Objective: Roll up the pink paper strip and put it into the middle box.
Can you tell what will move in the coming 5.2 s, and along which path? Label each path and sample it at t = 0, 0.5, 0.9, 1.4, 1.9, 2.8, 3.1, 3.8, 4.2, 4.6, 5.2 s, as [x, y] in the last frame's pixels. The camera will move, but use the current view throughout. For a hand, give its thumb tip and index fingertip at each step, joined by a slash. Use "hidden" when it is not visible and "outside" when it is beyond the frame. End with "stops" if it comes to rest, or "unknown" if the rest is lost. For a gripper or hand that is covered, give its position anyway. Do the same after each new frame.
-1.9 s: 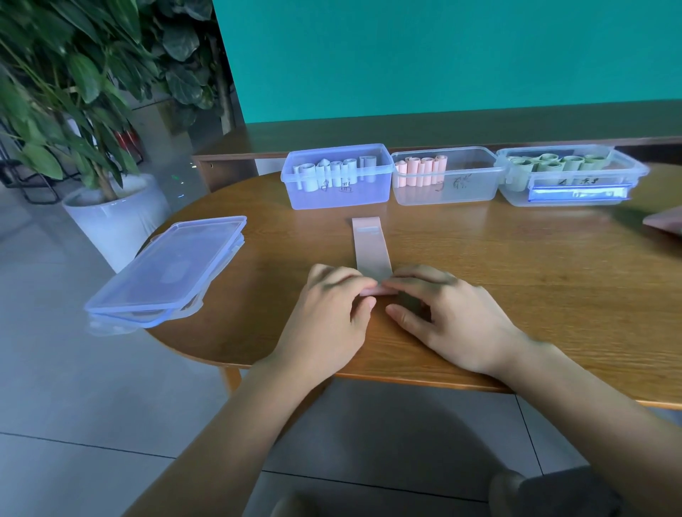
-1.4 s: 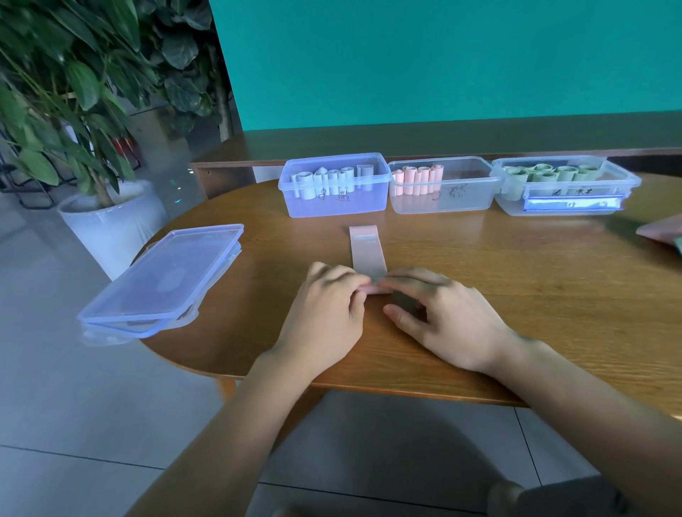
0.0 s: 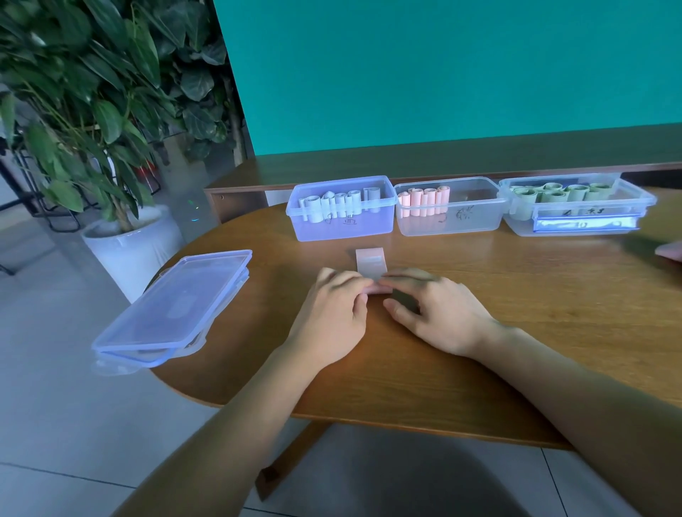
pink paper strip: [373, 272] [373, 269] [373, 266] [373, 260] [374, 255] [369, 241] [378, 233] [476, 178] [468, 193] [457, 199] [455, 201]
left hand: [358, 292]/[386, 286] [357, 281]/[371, 272] [353, 276]/[378, 266] [358, 269]/[375, 256] [363, 260]/[374, 246] [372, 243]/[369, 231] [378, 238]/[372, 235] [461, 195]/[444, 181] [440, 202]/[425, 194] stops
right hand: [388, 300]/[373, 280] [386, 289]/[372, 272] [385, 282]/[375, 260] [384, 272]/[374, 254] [382, 266]/[373, 245] [380, 236]/[378, 230] [387, 235]/[383, 223] [494, 168]/[484, 178] [472, 184]/[471, 180] [459, 190]/[461, 183] [456, 188]/[457, 187]

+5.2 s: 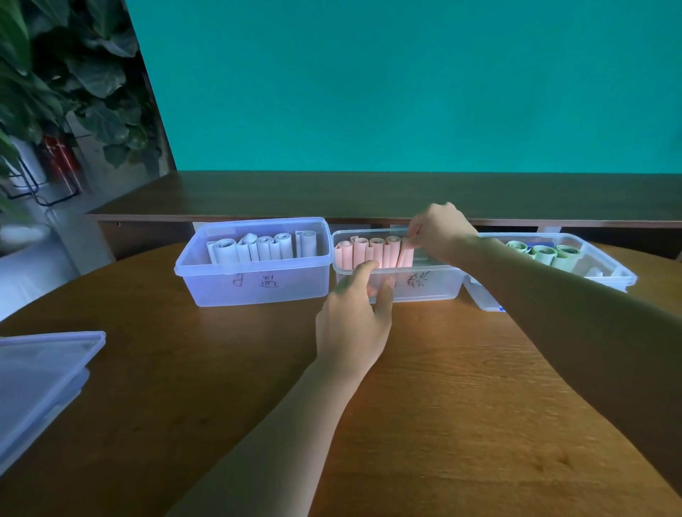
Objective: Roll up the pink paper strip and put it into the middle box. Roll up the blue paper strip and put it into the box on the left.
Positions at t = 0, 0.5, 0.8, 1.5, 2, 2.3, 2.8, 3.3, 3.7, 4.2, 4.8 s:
left hand: [390, 275]/[373, 254] [392, 273]/[373, 252] [393, 272]/[373, 251] [406, 281]/[388, 253] [674, 434]/[646, 384] outside outside outside [531, 403]/[548, 415] [341, 440]/[342, 418] [315, 490]/[354, 436]
right hand: [408, 239]/[409, 237] [410, 243]/[410, 240] [411, 242]/[411, 240] [449, 235]/[450, 229] outside outside outside outside outside outside outside/[445, 475]

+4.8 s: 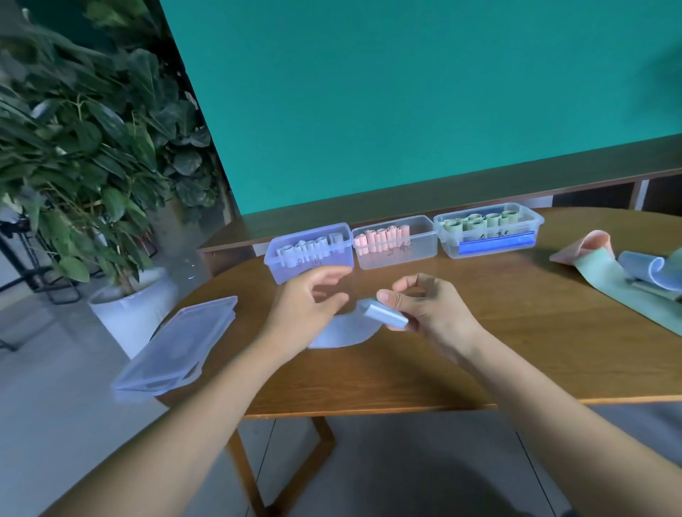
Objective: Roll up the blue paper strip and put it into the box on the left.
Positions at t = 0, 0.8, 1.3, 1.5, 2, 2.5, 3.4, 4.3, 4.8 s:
blue paper strip: [357, 323] [358, 293] [362, 314] [368, 308] [382, 315] [383, 330] [375, 362] [363, 356] [373, 336]
left hand: [344, 297]/[353, 272] [357, 185]/[364, 182] [335, 221]/[338, 220] [339, 242]/[342, 241] [362, 264]/[366, 260] [356, 305]/[349, 295] [411, 399]/[401, 381] [384, 366]/[384, 376] [394, 380]/[387, 376]
right hand: [379, 293]/[392, 290] [372, 281]/[370, 290] [368, 298]/[369, 302] [374, 296]/[377, 303] [386, 303]/[388, 298] [396, 333]/[401, 319] [417, 393]/[415, 379] [404, 379]/[401, 380] [406, 380]/[399, 375]

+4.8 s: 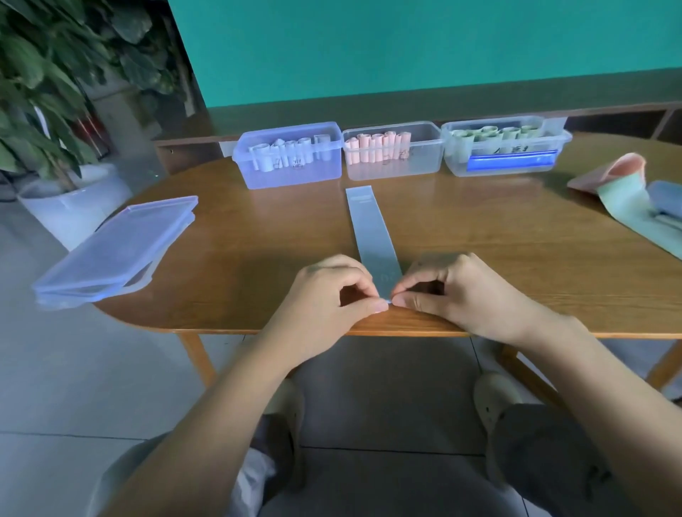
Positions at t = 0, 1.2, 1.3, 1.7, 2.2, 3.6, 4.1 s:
blue paper strip: [374, 243] [373, 239] [373, 237] [373, 237] [371, 232] [367, 223] [367, 217]
left hand: [385, 300]/[376, 296] [386, 293]/[384, 289] [380, 284]/[382, 286] [373, 276]/[380, 281] [375, 271]/[377, 271] [369, 257]/[372, 255] [367, 250]/[369, 240]
right hand: [399, 301]/[391, 296] [395, 299]/[389, 292] [394, 292]/[389, 289] [393, 279]/[392, 279] [396, 281]/[386, 276] [392, 256]/[385, 251] [389, 253]/[377, 240]

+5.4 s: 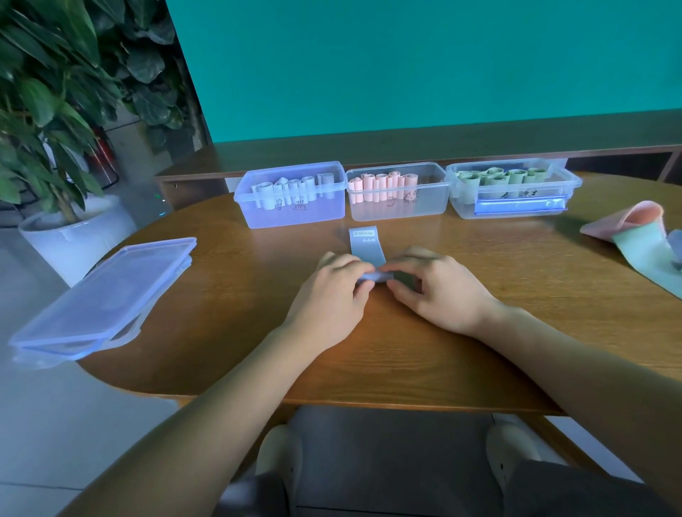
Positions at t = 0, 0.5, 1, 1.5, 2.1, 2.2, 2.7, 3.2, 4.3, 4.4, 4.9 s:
blue paper strip: [369, 258] [368, 255] [367, 251] [366, 243] [365, 235] [364, 234] [363, 225] [362, 224] [304, 177] [290, 167] [251, 180]
left hand: [367, 276]/[373, 267] [368, 270]/[370, 256] [366, 261]/[368, 245] [364, 250]/[363, 234] [360, 242]/[362, 222] [360, 240]/[361, 219] [360, 232]/[360, 212] [362, 230]/[363, 211] [303, 190]/[301, 177] [290, 184]/[281, 170] [236, 197]/[229, 187]
right hand: [391, 281]/[379, 266] [388, 271]/[376, 254] [385, 260]/[374, 243] [380, 250]/[370, 234] [380, 242]/[370, 226] [379, 242]/[370, 223] [372, 230]/[372, 211] [373, 221]/[370, 218] [315, 177]/[315, 169] [304, 165]/[305, 159] [259, 181]/[260, 175]

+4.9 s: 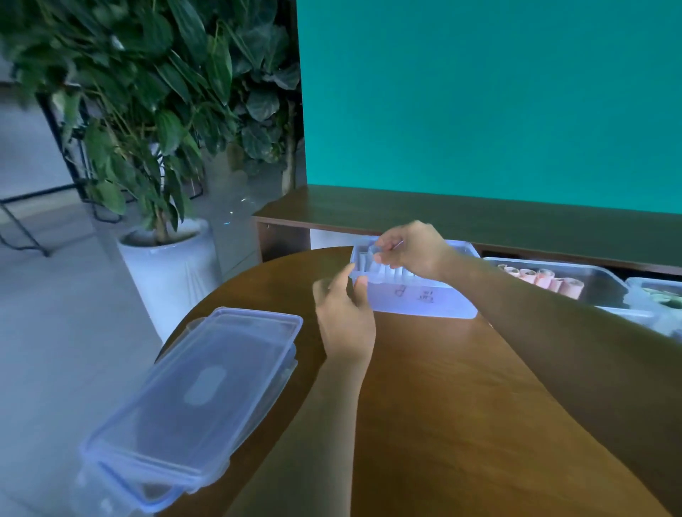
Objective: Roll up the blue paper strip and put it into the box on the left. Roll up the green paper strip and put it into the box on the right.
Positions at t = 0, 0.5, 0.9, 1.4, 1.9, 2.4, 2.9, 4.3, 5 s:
blue paper strip: [374, 256] [365, 261] [366, 260] [364, 263] [365, 273] [365, 273] [365, 273] [365, 273] hidden
left hand: [357, 277]/[349, 262] [358, 272]/[350, 261] [361, 272]/[350, 260] [365, 271]/[351, 259] [362, 275]/[349, 259] [642, 402]/[616, 362] outside unknown
right hand: [381, 258]/[381, 249] [374, 260]/[372, 265] [373, 264]/[374, 261] [380, 262]/[372, 263] [411, 245]/[396, 247] outside unknown

